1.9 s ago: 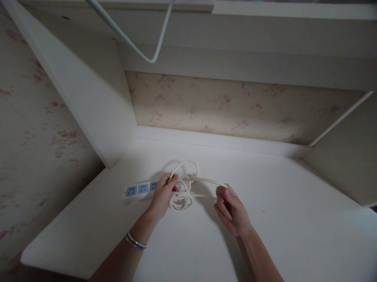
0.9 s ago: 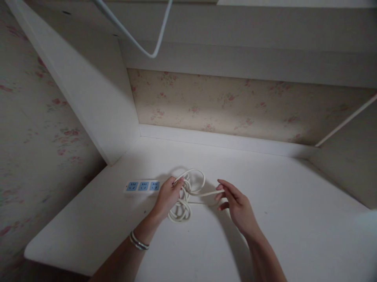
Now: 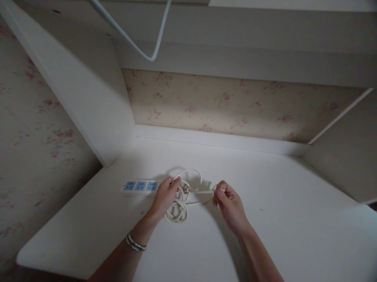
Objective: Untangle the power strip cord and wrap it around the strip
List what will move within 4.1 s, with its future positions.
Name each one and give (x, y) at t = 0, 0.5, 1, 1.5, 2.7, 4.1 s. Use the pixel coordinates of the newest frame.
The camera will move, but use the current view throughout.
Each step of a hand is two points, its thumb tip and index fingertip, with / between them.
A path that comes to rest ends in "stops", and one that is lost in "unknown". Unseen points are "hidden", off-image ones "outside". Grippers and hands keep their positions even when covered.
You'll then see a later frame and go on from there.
white power strip with cord: (181, 194) (184, 204) (183, 207) (185, 206) (181, 196) (181, 201)
left hand: (181, 178)/(178, 189) (190, 186)/(189, 195) (191, 189)/(187, 197) (191, 188)/(187, 196) (173, 172)/(179, 184) (178, 175)/(179, 184)
right hand: (217, 187)/(218, 196) (229, 186)/(224, 189) (240, 193)/(230, 198) (232, 178)/(228, 184) (234, 182)/(231, 183) (193, 218)/(189, 228)

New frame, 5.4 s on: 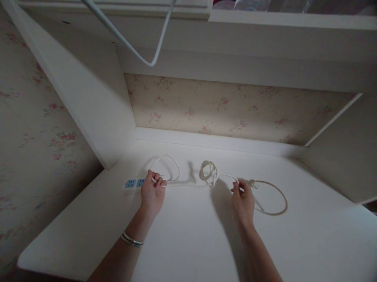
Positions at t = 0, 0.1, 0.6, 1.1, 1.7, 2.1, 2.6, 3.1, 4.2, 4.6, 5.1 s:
white power strip with cord: (186, 185) (186, 181) (196, 188) (194, 187) (195, 186) (196, 186) (190, 180) (186, 182) (190, 187) stops
left hand: (153, 170)/(154, 176) (151, 170)/(152, 176) (158, 174)/(148, 167) (196, 195)/(198, 188) (197, 197)/(197, 195) (199, 197)/(195, 202) (180, 180)/(180, 187) (165, 173)/(163, 182) (181, 197)/(189, 182) (174, 189)/(178, 176) (168, 184)/(168, 175)
right hand: (236, 183)/(235, 181) (237, 183)/(237, 181) (222, 183)/(220, 179) (215, 186)/(212, 182) (204, 193)/(199, 192) (202, 192)/(201, 195) (213, 187)/(210, 187) (221, 186)/(217, 185) (209, 193)/(207, 196) (216, 192)/(212, 192) (217, 192)/(214, 192)

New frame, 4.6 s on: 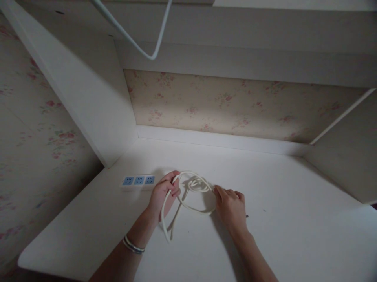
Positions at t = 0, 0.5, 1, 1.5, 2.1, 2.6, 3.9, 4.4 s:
white power strip with cord: (191, 185) (191, 185) (193, 184) (191, 186) (193, 186) (197, 181) (192, 179) (199, 181)
left hand: (175, 188)/(179, 175) (169, 184)/(169, 174) (160, 173)/(157, 172) (157, 169)/(152, 166) (185, 183)/(191, 175) (188, 186)/(189, 193) (187, 180)/(190, 178) (177, 177)/(181, 179)
right hand: (218, 192)/(215, 191) (219, 192)/(216, 192) (221, 187)/(218, 186) (220, 193)/(216, 187) (187, 252)/(183, 239) (213, 194)/(206, 204) (240, 182)/(236, 175) (265, 180)/(259, 177)

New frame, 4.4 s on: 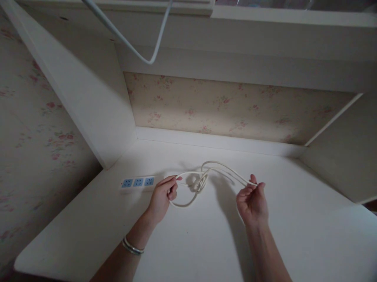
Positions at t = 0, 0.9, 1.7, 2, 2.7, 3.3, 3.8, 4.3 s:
white power strip with cord: (198, 182) (197, 186) (198, 195) (199, 193) (200, 193) (199, 186) (193, 186) (192, 185)
left hand: (176, 178)/(181, 180) (173, 177)/(163, 193) (168, 173)/(162, 188) (169, 172)/(164, 186) (186, 195)/(173, 209) (198, 220)/(192, 227) (189, 192)/(187, 185) (192, 192)/(191, 189)

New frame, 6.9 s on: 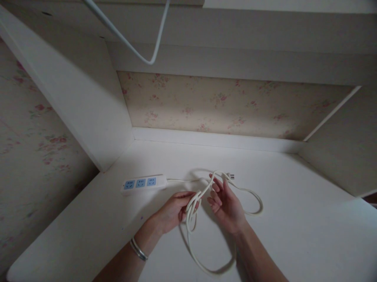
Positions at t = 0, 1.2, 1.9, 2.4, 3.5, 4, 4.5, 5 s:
white power strip with cord: (193, 202) (196, 196) (195, 195) (196, 194) (195, 189) (194, 190) (194, 193) (195, 189)
left hand: (198, 198)/(201, 202) (195, 194)/(193, 195) (196, 196)/(194, 201) (196, 196)/(194, 198) (192, 192)/(193, 187) (191, 194)/(193, 189) (193, 200)/(196, 201) (191, 191)/(195, 189)
right hand: (223, 181)/(213, 177) (220, 180)/(218, 186) (214, 183)/(211, 190) (205, 189)/(201, 190) (225, 179)/(220, 180) (215, 183)/(210, 191) (201, 193)/(197, 204) (233, 179)/(225, 184)

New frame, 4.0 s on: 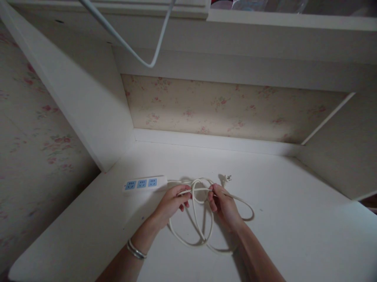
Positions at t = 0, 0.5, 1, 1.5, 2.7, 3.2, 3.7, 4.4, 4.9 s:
white power strip with cord: (194, 191) (195, 194) (195, 190) (194, 193) (193, 193) (192, 197) (195, 199) (193, 191) (190, 193)
left hand: (191, 195)/(193, 190) (193, 201)/(196, 202) (191, 192)/(195, 190) (194, 196)/(196, 196) (187, 191)/(190, 192) (189, 202)/(195, 199) (196, 200)/(197, 210) (194, 196)/(198, 190) (188, 197)/(189, 199)
right hand: (215, 184)/(210, 192) (201, 194)/(197, 204) (232, 181)/(224, 186) (221, 182)/(224, 198) (214, 185)/(212, 197) (209, 189)/(207, 204) (216, 185)/(209, 189) (221, 181)/(221, 189) (208, 188)/(204, 198)

